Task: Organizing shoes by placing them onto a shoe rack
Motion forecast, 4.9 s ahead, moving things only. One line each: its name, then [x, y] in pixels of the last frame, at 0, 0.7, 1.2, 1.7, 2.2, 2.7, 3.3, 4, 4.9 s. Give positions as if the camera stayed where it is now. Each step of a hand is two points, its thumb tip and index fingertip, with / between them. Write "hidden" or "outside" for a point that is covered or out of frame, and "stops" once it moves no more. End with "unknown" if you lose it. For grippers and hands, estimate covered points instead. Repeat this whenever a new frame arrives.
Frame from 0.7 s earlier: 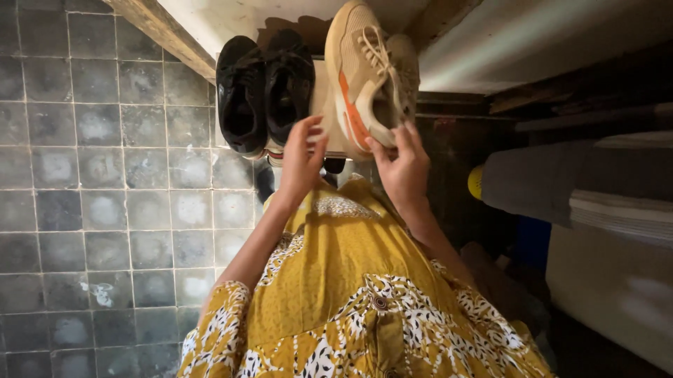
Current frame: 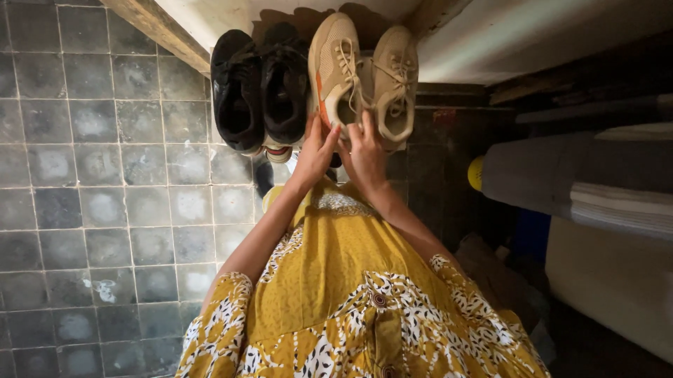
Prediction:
beige sneaker with orange accent: [336, 76] [343, 77] [356, 79] [347, 79] [335, 91] stops
black sneaker: [237, 90] [237, 90] [237, 90] [237, 90] [230, 84] [236, 88] [224, 71] [217, 66] [229, 86]
black sneaker: [284, 84] [284, 84] [284, 84] [284, 84] [284, 84] [287, 85] [281, 82] [279, 71] [279, 71]
left hand: [337, 127]/[328, 113] [355, 146]/[338, 97] [361, 142]/[356, 126] [356, 147]/[351, 130] [249, 129]/[236, 114] [254, 151]/[250, 132] [239, 123]/[245, 116] [224, 132]/[225, 107] [233, 127]/[236, 110]
right hand: [337, 135]/[351, 126] [381, 140]/[401, 123] [393, 131]/[409, 127] [381, 138]/[399, 128] [317, 135]/[322, 108] [279, 141]/[281, 127] [285, 125]/[282, 122] [255, 131]/[256, 106] [250, 153]/[240, 135]

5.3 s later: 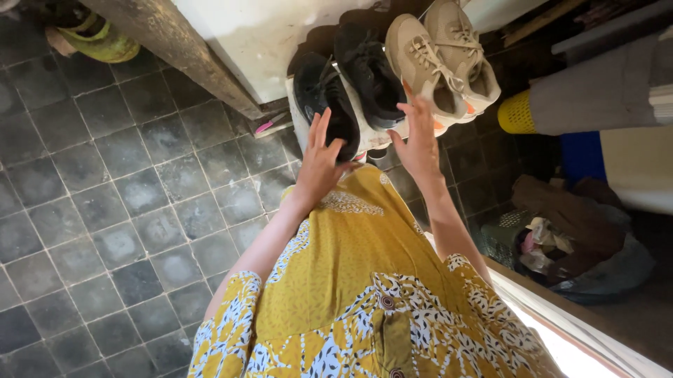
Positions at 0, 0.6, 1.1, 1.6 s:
black sneaker: [370, 73] [369, 84] [375, 87] [375, 87]
left hand: [354, 165]/[346, 141] [337, 151]/[340, 143] [380, 150]/[382, 121] [392, 147]/[389, 125]
right hand: [388, 133]/[401, 103] [378, 138]/[387, 121] [449, 125]/[458, 109] [420, 131]/[430, 129]

